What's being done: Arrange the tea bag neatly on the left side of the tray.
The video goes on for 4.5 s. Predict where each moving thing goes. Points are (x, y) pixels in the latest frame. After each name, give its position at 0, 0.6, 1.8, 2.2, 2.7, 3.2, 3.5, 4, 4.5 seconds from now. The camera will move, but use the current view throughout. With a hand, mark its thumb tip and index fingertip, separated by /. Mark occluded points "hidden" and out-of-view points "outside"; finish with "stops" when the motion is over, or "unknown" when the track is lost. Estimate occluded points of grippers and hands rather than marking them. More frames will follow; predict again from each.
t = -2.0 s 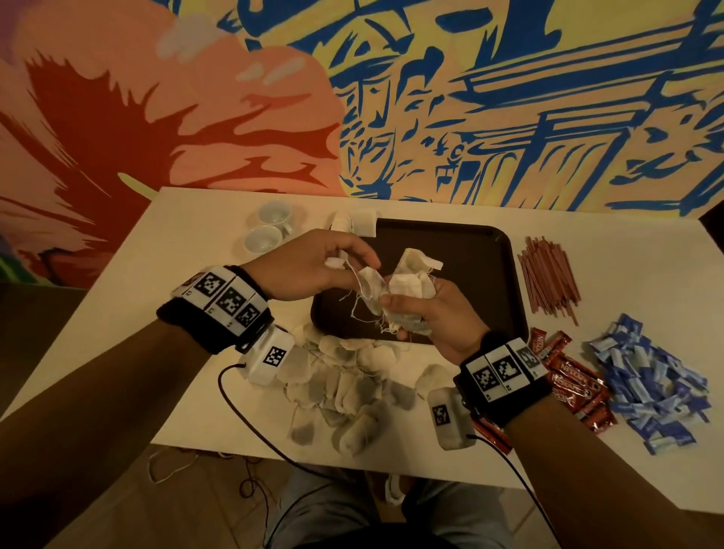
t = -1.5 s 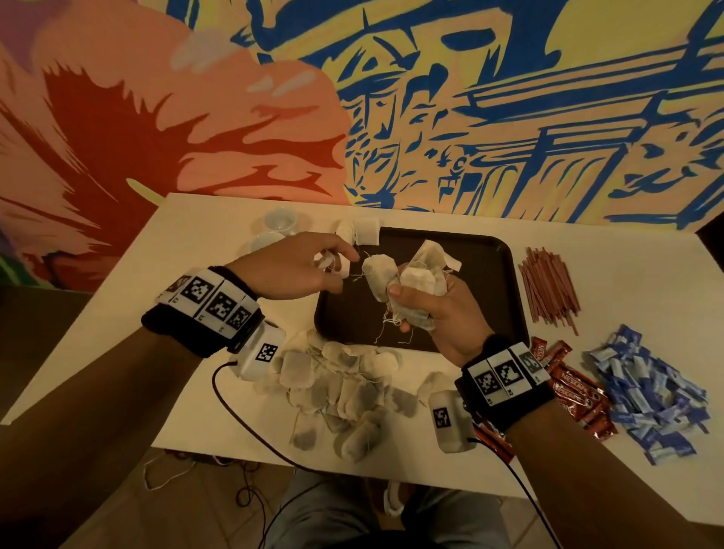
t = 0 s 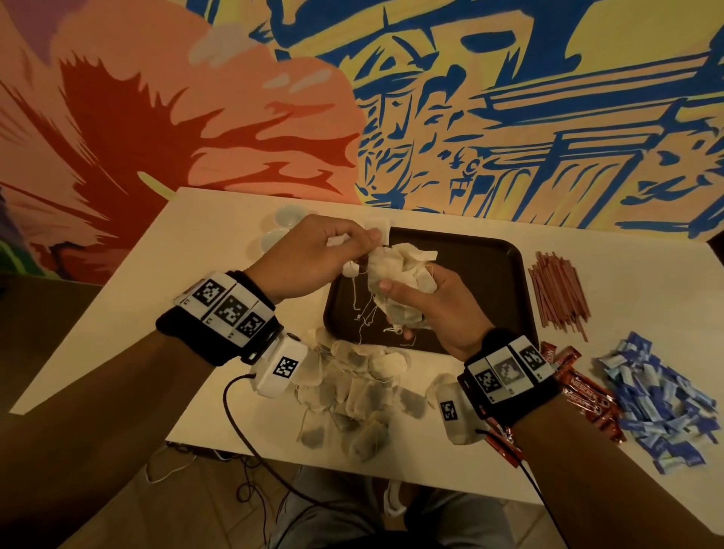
bunch of white tea bags: (407, 288) (415, 278) (424, 292) (419, 290) (422, 290) (419, 291) (418, 298) (412, 330) (414, 353)
white tea bag: (386, 266) (397, 253) (342, 257) (343, 266) (349, 261) stops
left hand: (374, 234)/(375, 251) (369, 257)/(376, 252) (344, 258)/(340, 258) (348, 264)/(347, 265) (356, 255)/(359, 240) (359, 284)/(366, 261) (374, 261)/(375, 245) (402, 302)/(411, 293) (383, 290)/(385, 300)
right hand: (384, 284)/(384, 278) (394, 269)/(389, 269) (409, 275)/(408, 287) (407, 275)/(406, 285) (410, 277)/(408, 285) (408, 278)/(406, 287) (402, 288)/(404, 298) (388, 319)/(385, 313) (395, 336)/(388, 335)

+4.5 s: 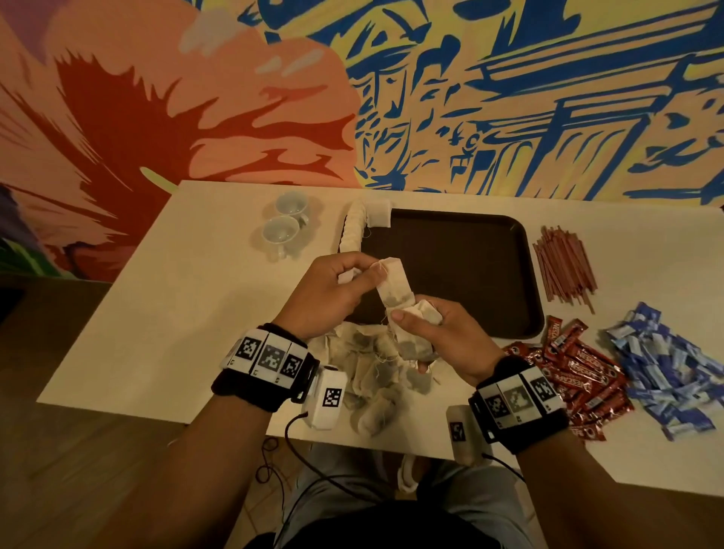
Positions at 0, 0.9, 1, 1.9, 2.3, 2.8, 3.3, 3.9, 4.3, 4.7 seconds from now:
bunch of white tea bags: (415, 328) (440, 310) (439, 308) (416, 292) (416, 286) (415, 288) (414, 297) (394, 360) (404, 363) (408, 358)
white tea bag: (394, 283) (361, 270) (349, 278) (341, 263) (347, 259) stops
left hand: (381, 266)/(383, 276) (357, 248)/(360, 261) (358, 264)/(357, 266) (346, 261)/(347, 255) (349, 253)/(352, 248) (351, 251)/(356, 242) (351, 256)/(352, 243) (365, 332)/(373, 319) (351, 326)/(353, 325) (352, 326)/(360, 315)
right hand: (396, 312)/(389, 312) (426, 292)/(424, 300) (427, 291)/(425, 299) (402, 276)/(401, 284) (405, 270)/(401, 277) (405, 272)/(401, 280) (400, 281)/(397, 289) (368, 351)/(366, 346) (374, 352)/(370, 345) (386, 339)/(377, 336)

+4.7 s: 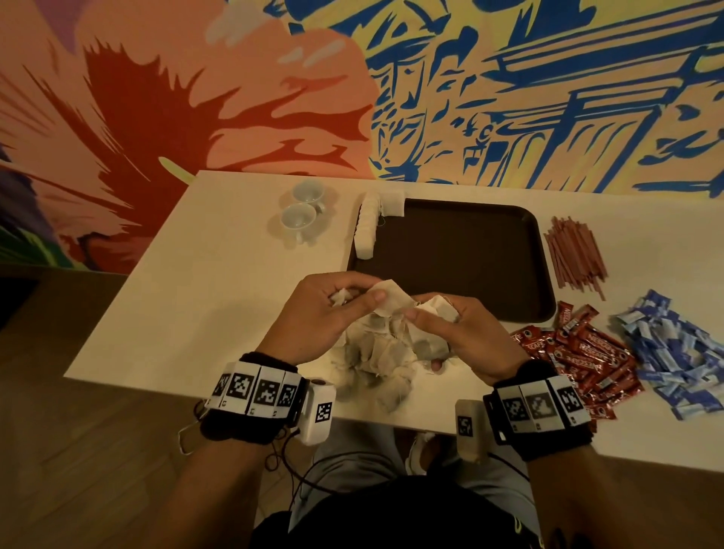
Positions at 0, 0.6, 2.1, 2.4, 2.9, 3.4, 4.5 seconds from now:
bunch of white tea bags: (431, 327) (420, 328) (421, 287) (422, 280) (423, 277) (426, 284) (425, 294)
white tea bag: (390, 298) (375, 304) (360, 240) (362, 259) (364, 257) (365, 249) (365, 249)
left hand: (379, 295)/(386, 285) (382, 297)/(386, 288) (355, 226)/(357, 224) (360, 250)/(363, 249) (362, 239)/(363, 237) (368, 214)/(373, 226) (384, 217)/(437, 242)
right hand: (411, 308)/(401, 308) (402, 302)/(386, 315) (402, 274)/(403, 277) (405, 267)/(405, 271) (408, 265)/(407, 269) (409, 271)/(412, 278) (400, 281)/(392, 276)

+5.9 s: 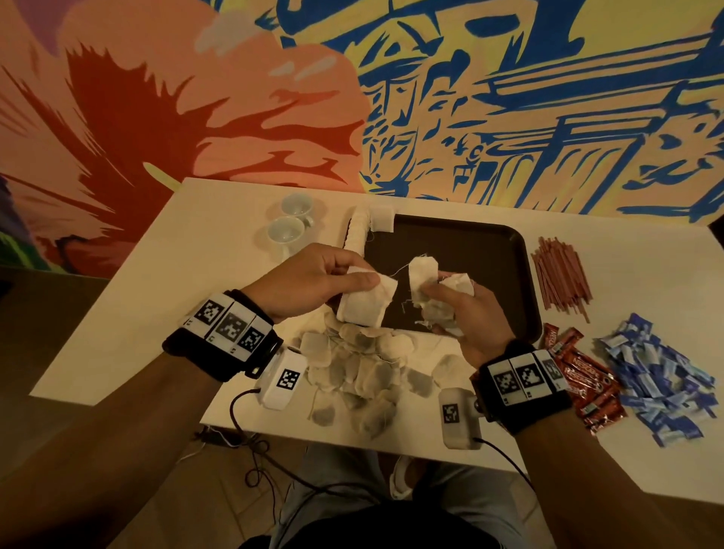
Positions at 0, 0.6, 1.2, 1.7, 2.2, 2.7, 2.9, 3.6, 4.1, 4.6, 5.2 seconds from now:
bunch of white tea bags: (442, 298) (486, 280) (400, 326) (422, 294) (430, 291) (456, 265) (455, 261) (446, 253) (449, 267) (438, 329) (433, 370)
square white tea bag: (366, 299) (343, 264) (369, 276) (363, 291) (380, 182) (378, 222) (384, 231) (383, 223) stops
white tea bag: hidden hidden hidden hidden hidden (438, 246) (438, 245) (431, 238) (433, 248) (409, 310) (397, 338)
left hand: (373, 276)/(379, 279) (350, 258)/(350, 261) (384, 260)/(385, 264) (379, 277)/(380, 279) (383, 163)/(387, 162) (382, 213)/(380, 213) (386, 221)/(387, 220) (382, 207)/(386, 203) (388, 206)/(390, 202) (401, 296)/(404, 294) (391, 321)/(393, 317)
right hand: (425, 285)/(427, 275) (470, 268)/(476, 268) (379, 297)/(369, 299) (409, 266)/(403, 283) (423, 263)/(419, 279) (448, 243)/(442, 250) (448, 241)/(444, 247) (443, 237)/(436, 243) (439, 253)/(436, 251) (418, 315)/(417, 316) (406, 362)/(403, 354)

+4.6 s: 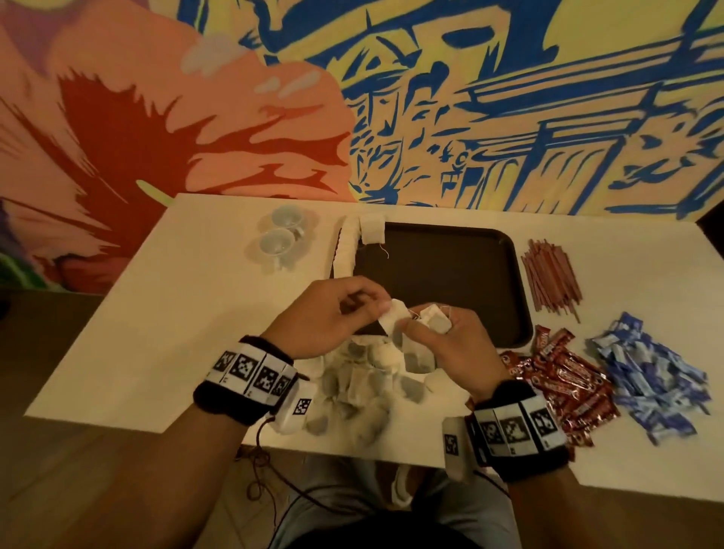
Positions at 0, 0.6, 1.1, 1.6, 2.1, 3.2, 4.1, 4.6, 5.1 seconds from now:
bunch of white tea bags: (423, 336) (417, 377) (416, 372) (416, 359) (415, 327) (424, 324) (433, 325) (419, 345) (416, 337)
white tea bag: (394, 318) (382, 346) (380, 341) (380, 329) (347, 241) (344, 274) (340, 283) stops
white tea bag: hidden hidden hidden hidden hidden hidden (426, 334) (401, 353) (382, 333)
left hand: (385, 305)/(388, 302) (375, 330)/(377, 326) (369, 309)/(376, 309) (366, 299)/(371, 288) (335, 230)/(336, 227) (348, 282)/(358, 264) (357, 288)/(365, 267) (397, 375)/(396, 342) (384, 352)/(383, 336)
right hand: (403, 322)/(402, 324) (390, 370)/(389, 362) (389, 357)/(389, 355) (388, 346)/(389, 347) (394, 315)/(392, 306) (405, 314)/(402, 309) (425, 301)/(412, 306) (401, 315)/(394, 334) (403, 300)/(390, 320)

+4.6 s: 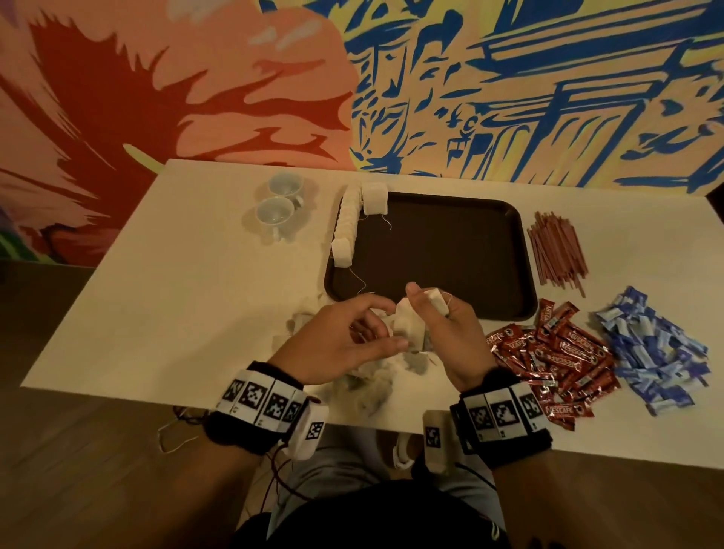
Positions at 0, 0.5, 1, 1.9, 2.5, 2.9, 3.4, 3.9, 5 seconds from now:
bunch of white tea bags: (428, 316) (425, 307) (419, 358) (432, 368) (431, 335) (438, 315) (430, 309) (438, 318) (431, 335)
white tea bag: (408, 324) (388, 308) (368, 358) (391, 360) (356, 304) (337, 263) (340, 260) stops
left hand: (406, 345)/(403, 312) (392, 322)/(391, 306) (378, 361)/(382, 341) (374, 340)/(379, 329) (348, 276)/(351, 270) (330, 249)/(332, 246) (337, 247)/(340, 244) (342, 242)/(344, 233) (401, 325)/(398, 325)
right hand: (410, 284)/(401, 304) (413, 268)/(397, 290) (396, 326)/(378, 343) (406, 356)/(403, 350) (406, 316)/(406, 313) (415, 297)/(413, 297) (410, 293)/(407, 292) (430, 289)/(413, 294) (420, 305)/(409, 302)

